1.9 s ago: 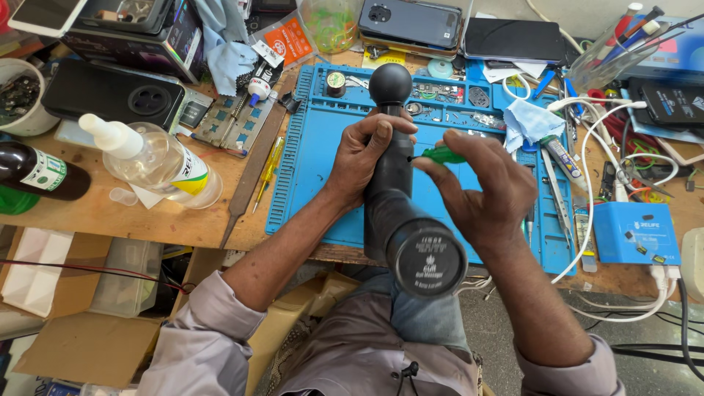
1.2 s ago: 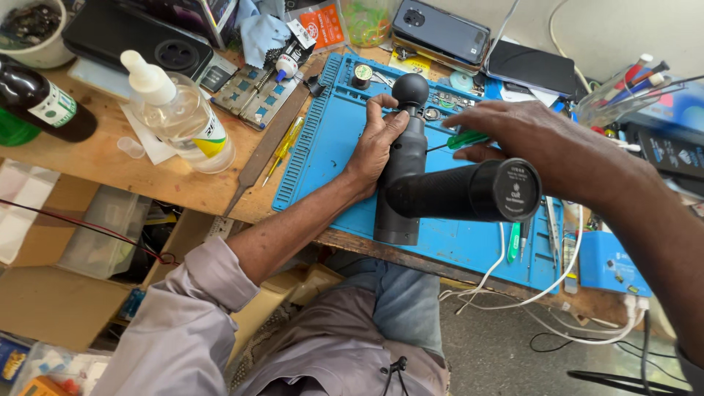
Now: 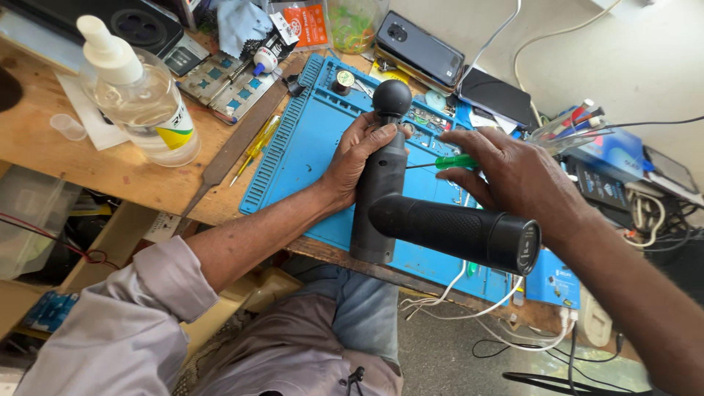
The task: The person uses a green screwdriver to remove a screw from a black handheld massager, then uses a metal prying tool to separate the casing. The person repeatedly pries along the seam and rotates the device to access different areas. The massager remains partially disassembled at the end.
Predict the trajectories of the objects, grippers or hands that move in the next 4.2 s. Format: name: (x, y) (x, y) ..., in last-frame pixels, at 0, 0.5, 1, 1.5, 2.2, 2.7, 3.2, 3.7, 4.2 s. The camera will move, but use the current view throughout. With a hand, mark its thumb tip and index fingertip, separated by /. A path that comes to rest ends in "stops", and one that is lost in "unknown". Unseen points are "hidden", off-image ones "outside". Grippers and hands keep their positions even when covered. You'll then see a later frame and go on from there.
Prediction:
black massage gun: (383, 198) (394, 198) (386, 212) (383, 200) (388, 193) (389, 191) (385, 142) (397, 96) (427, 112)
green-handled screwdriver: (449, 163) (459, 164) (455, 191) (447, 197) (432, 239) stops
left hand: (390, 128)/(395, 115) (401, 129)/(403, 114) (392, 145)/(396, 130) (390, 135)/(392, 122) (391, 116)/(390, 112) (395, 91)/(403, 105) (431, 123)/(422, 89) (437, 132)/(408, 92) (431, 147)/(468, 84)
right hand: (447, 176)/(444, 147) (463, 175)/(458, 165) (462, 195)/(459, 183) (447, 224)/(434, 184) (438, 219)/(458, 183) (438, 213)/(465, 191) (451, 229)/(439, 194) (433, 238)/(444, 210) (483, 144)/(465, 103)

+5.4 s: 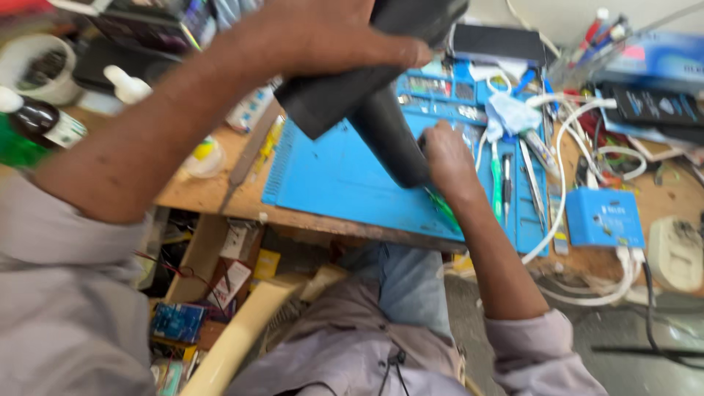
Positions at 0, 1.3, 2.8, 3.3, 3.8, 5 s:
black massage gun: (368, 77) (379, 105) (386, 93) (398, 126) (394, 164) (395, 169)
left hand: (411, 58)/(382, 31) (345, 71)/(396, 76) (388, 72)/(378, 24) (404, 85)/(411, 62) (399, 153)/(404, 116) (396, 174)/(393, 123)
right hand: (423, 145)/(422, 142) (410, 166)/(429, 115) (386, 181)/(403, 146) (423, 173)/(419, 122) (393, 181)/(405, 141) (390, 192)/(402, 146)

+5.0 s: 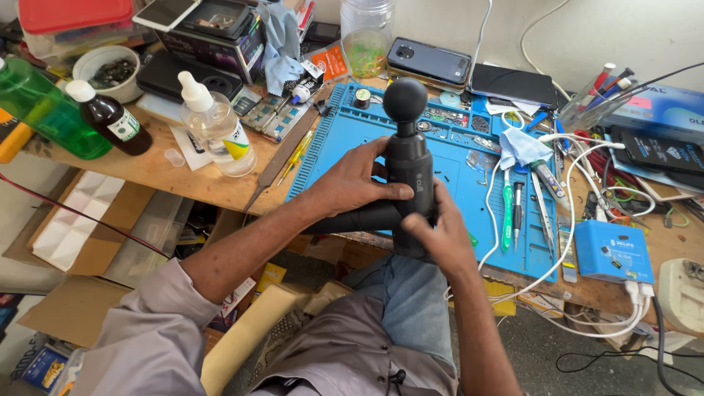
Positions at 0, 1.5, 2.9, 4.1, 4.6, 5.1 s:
black massage gun: (408, 192) (382, 168) (373, 173) (378, 200) (376, 212) (373, 218)
green-handled screwdriver: (472, 239) (472, 239) (472, 239) (472, 239) (472, 239) (455, 233)
left hand: (409, 197)/(409, 151) (394, 102)/(395, 110) (348, 114)/(354, 119) (327, 177)/(336, 170) (334, 193)/(336, 179) (330, 200)/(325, 184)
right hand: (402, 213)/(416, 173) (375, 235)/(396, 200) (398, 220)/(401, 195) (442, 209)/(422, 195) (471, 220)/(474, 205) (455, 251)/(462, 233)

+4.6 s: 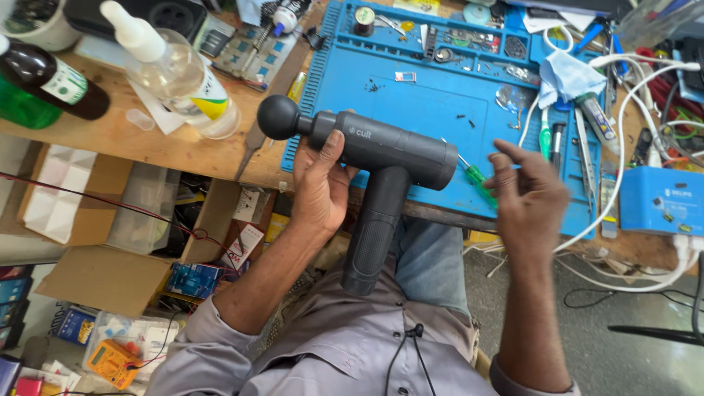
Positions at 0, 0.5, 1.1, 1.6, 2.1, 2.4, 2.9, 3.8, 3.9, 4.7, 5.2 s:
black massage gun: (385, 157) (381, 163) (412, 172) (408, 174) (415, 176) (416, 176) (417, 175) (402, 174) (404, 175) (427, 174) (431, 174)
green-handled screwdriver: (476, 179) (481, 180) (497, 172) stops
flat metal prying tool: (608, 207) (608, 207) hidden hidden hidden hidden hidden hidden hidden (604, 233) (686, 284)
black and silver precision screwdriver: (557, 146) (557, 146) (557, 146) (557, 146) (557, 146) (563, 163) (593, 178) (556, 175) stops
left hand: (335, 138)/(336, 120) (331, 146)/(323, 127) (365, 142)/(362, 132) (366, 146)/(358, 126) (372, 150)/(363, 128) (372, 149)/(365, 125) (373, 151)/(365, 129) (357, 147)/(353, 126) (359, 146)/(353, 125) (363, 143)/(374, 127) (372, 143)/(379, 127)
right hand: (494, 159)/(497, 141) (473, 194)/(481, 174) (597, 191)/(603, 179) (550, 177)/(558, 155) (548, 198)/(563, 167) (539, 196)/(554, 168) (577, 173)/(592, 152) (634, 152)/(640, 136) (663, 157)/(662, 144) (596, 264)/(611, 251) (668, 258)/outside

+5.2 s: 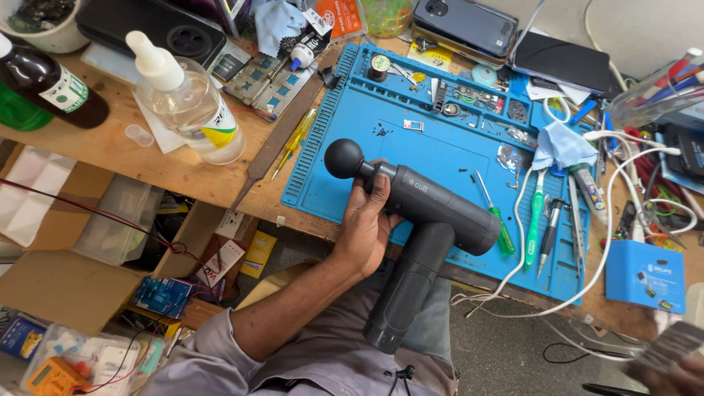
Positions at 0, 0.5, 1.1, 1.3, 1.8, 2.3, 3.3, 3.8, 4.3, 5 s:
black massage gun: (432, 215) (430, 208) (429, 211) (428, 211) (429, 209) (448, 232) (426, 259) (424, 267) (426, 257) (424, 257)
flat metal prying tool: (669, 350) (473, 170) (466, 185) (460, 199) (448, 200) (524, 178) (512, 223) (473, 192) (518, 201) (471, 200)
left hand: (379, 179)/(385, 163) (387, 177)/(395, 164) (390, 180)/(399, 166) (392, 181)/(399, 166) (397, 181)/(403, 166) (401, 174)/(427, 160) (406, 186)/(435, 184) (421, 195)/(446, 192) (417, 190)/(444, 190) (417, 189)/(443, 191)
right hand: (650, 318)/(685, 306) (452, 190)/(476, 174) (451, 200)/(471, 191) (443, 199)/(461, 192) (439, 199)/(445, 188) (485, 188)/(489, 174) (469, 219)/(476, 214) (469, 211)/(468, 200) (489, 211)/(498, 202) (481, 209)/(480, 195)

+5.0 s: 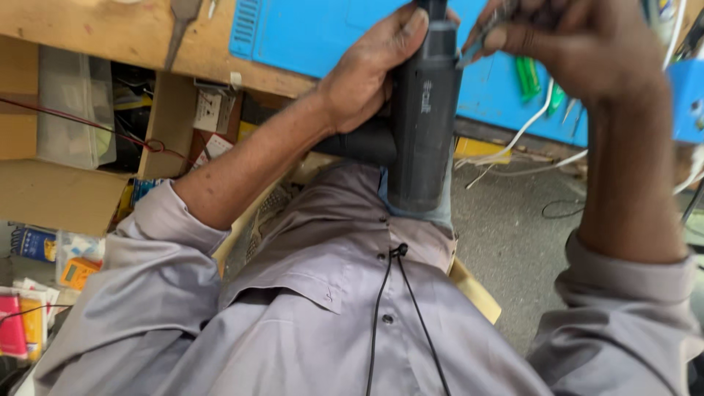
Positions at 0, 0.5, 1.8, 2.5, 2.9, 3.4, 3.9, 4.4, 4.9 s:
black massage gun: (421, 119) (421, 117) (424, 118) (426, 114) (432, 97) (452, 7) (444, 14) (460, 14) (453, 9)
flat metal prying tool: (487, 27) (483, 21) outside outside outside hidden hidden hidden hidden
left hand: (412, 20)/(449, 25) (426, 24)/(453, 26) (434, 19)/(465, 8) (425, 2)/(459, 8) outside outside outside outside outside
right hand: (499, 43)/(499, 22) (483, 50)/(478, 49) (481, 45)/(467, 22) (531, 7)/outside (437, 84)/(462, 36) (457, 1)/outside (443, 19)/outside (448, 40)/outside (448, 25)/outside

